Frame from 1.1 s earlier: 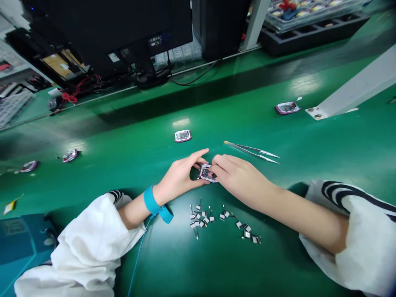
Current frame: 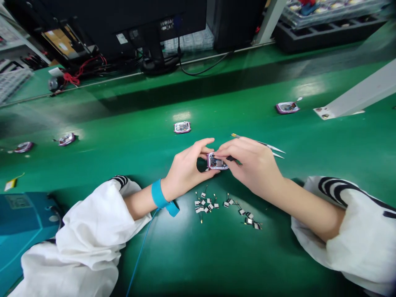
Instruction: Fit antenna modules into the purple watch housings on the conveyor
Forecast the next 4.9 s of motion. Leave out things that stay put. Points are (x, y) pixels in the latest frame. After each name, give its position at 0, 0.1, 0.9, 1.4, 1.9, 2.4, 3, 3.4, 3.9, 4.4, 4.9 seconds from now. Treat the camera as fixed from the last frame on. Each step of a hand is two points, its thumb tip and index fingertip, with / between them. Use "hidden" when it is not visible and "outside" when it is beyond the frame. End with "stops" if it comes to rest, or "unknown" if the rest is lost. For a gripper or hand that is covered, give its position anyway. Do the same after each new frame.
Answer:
purple watch housing: (218, 162) (218, 161) (217, 165) (217, 167) (202, 156) (200, 164) (201, 166) (198, 160) (125, 134) (125, 140) (125, 140)
purple watch housing: (182, 127) (182, 127) (182, 127) (182, 127) (182, 127) (182, 127) (182, 127) (182, 127) (154, 130) (205, 155) (209, 155)
small square antenna module with cable: hidden hidden hidden hidden hidden hidden hidden hidden hidden (206, 195) (201, 160)
left hand: (219, 170)/(216, 142) (220, 171)/(216, 142) (220, 175)/(217, 149) (217, 177)/(216, 150) (207, 168)/(199, 139) (203, 173)/(196, 146) (204, 176)/(200, 150) (198, 170)/(191, 144) (141, 142)/(136, 130) (208, 196)/(205, 190) (202, 163)/(206, 163)
right hand: (223, 153)/(217, 157) (219, 153)/(218, 157) (217, 158)/(219, 160) (214, 160)/(218, 161) (200, 149)/(204, 151) (198, 157)/(200, 158) (198, 158)/(198, 157) (205, 131)/(195, 128) (155, 135)/(151, 122) (206, 159)/(204, 152) (210, 162)/(211, 144)

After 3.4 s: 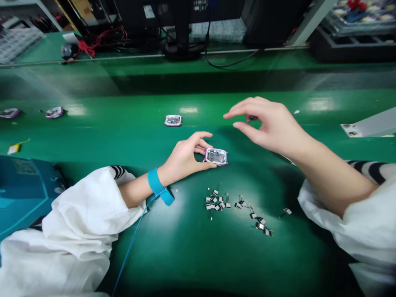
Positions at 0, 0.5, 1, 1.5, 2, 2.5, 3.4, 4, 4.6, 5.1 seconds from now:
purple watch housing: (216, 156) (142, 115) (141, 122) stops
purple watch housing: (173, 120) (170, 117) (229, 151) (237, 151) (234, 152) (235, 154) stops
small square antenna module with cable: hidden hidden (218, 193) (220, 156) (226, 153) stops
left hand: (215, 166)/(212, 138) (157, 127)/(154, 113) (221, 193)/(217, 188) (222, 159)/(224, 160) (224, 160)/(228, 161) (226, 159)/(227, 159) (231, 160)/(225, 161) stops
right hand: (230, 127)/(220, 122) (171, 123)/(168, 108) (223, 157)/(221, 148) (227, 160)/(230, 141) (229, 162)/(227, 145) (229, 164)/(228, 149) stops

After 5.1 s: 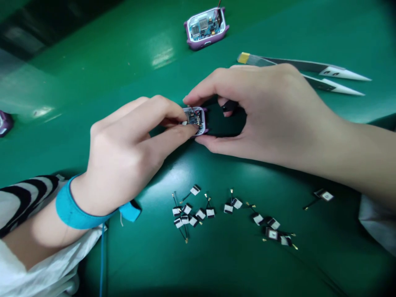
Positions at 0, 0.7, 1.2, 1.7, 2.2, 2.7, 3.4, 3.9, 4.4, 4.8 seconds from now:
purple watch housing: (191, 121) (188, 122) (186, 122) (188, 123) (185, 117) (183, 117) (189, 124) stops
black pressing tool: (230, 106) (220, 88) (206, 122) (209, 131) (261, 84) (222, 88) (230, 95) stops
left hand: (196, 126)/(190, 131) (193, 131)/(195, 131) (188, 128)/(186, 132) (183, 132)/(184, 140) (182, 128)/(195, 127) (181, 128)/(189, 124) (185, 133)/(189, 135) (188, 132)/(191, 135) (187, 127)/(188, 134) (188, 127)/(189, 133)
right hand: (203, 132)/(190, 109) (213, 99)/(203, 94) (202, 121)/(207, 125) (212, 119)/(213, 144) (225, 112)/(235, 69) (202, 136)/(186, 92) (201, 138)/(189, 101) (201, 137)/(192, 106) (201, 136)/(194, 107) (201, 137)/(194, 109)

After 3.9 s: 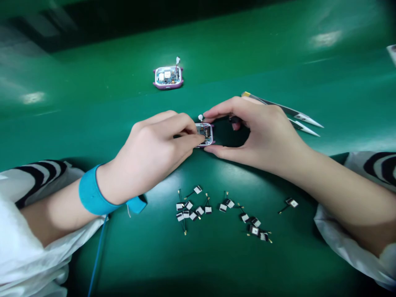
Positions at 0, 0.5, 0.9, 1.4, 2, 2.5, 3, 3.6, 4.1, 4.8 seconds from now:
black pressing tool: (235, 120) (234, 120) (234, 120) (233, 120) (255, 98) (228, 125) (221, 136) (221, 136) (221, 131) (235, 118)
left hand: (201, 141)/(201, 143) (200, 137)/(199, 142) (200, 137)/(200, 141) (200, 137)/(200, 136) (203, 137)/(203, 132) (199, 135)/(202, 138) (200, 136)/(202, 136) (198, 134)/(196, 141) (197, 135)/(196, 139) (196, 136)/(199, 139)
right hand: (208, 147)/(206, 122) (208, 145)/(207, 123) (208, 146)/(207, 125) (209, 145)/(208, 124) (242, 111)/(224, 104) (220, 136)/(228, 129) (221, 133)/(223, 145) (216, 135)/(223, 145) (215, 132)/(229, 140) (221, 128)/(245, 123)

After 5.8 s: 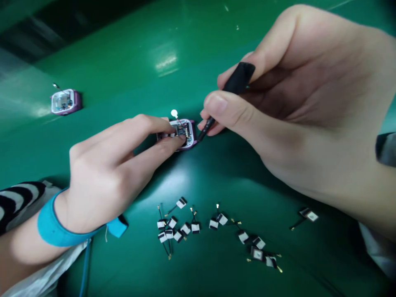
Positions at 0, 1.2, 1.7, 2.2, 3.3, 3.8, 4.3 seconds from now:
purple watch housing: (181, 134) (175, 136) (172, 138) (178, 137) (185, 157) (180, 157) (184, 164)
black pressing tool: hidden (199, 130) (195, 136) (186, 128) hidden hidden hidden
left hand: (178, 146)/(181, 139) (175, 140)/(173, 147) (170, 139)/(173, 144) (172, 144)/(176, 147) (185, 170)/(195, 107) (179, 172)/(179, 100) (181, 177)/(189, 110)

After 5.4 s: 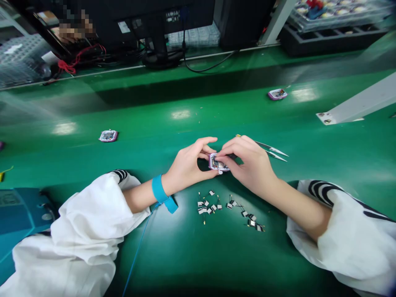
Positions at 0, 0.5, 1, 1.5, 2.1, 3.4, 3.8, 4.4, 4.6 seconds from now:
purple watch housing: (218, 163) (216, 164) (219, 166) (215, 166) (197, 174) (105, 119) stops
purple watch housing: (108, 136) (108, 136) (108, 136) (108, 136) (108, 136) (73, 128) (223, 149) (220, 152) (220, 152)
small square antenna module with cable: hidden hidden hidden hidden hidden (206, 189) (206, 189) (207, 191) (204, 172)
left hand: (219, 172)/(219, 142) (220, 174)/(219, 147) (218, 174)/(220, 149) (217, 175)/(216, 151) (213, 178)/(208, 148) (85, 118)/(77, 111) (233, 152)/(232, 134) (214, 196)/(226, 202) (213, 179)/(221, 174)
right hand: (220, 155)/(219, 158) (218, 158)/(221, 161) (218, 159)/(223, 163) (217, 161)/(217, 161) (205, 162)/(208, 161) unknown

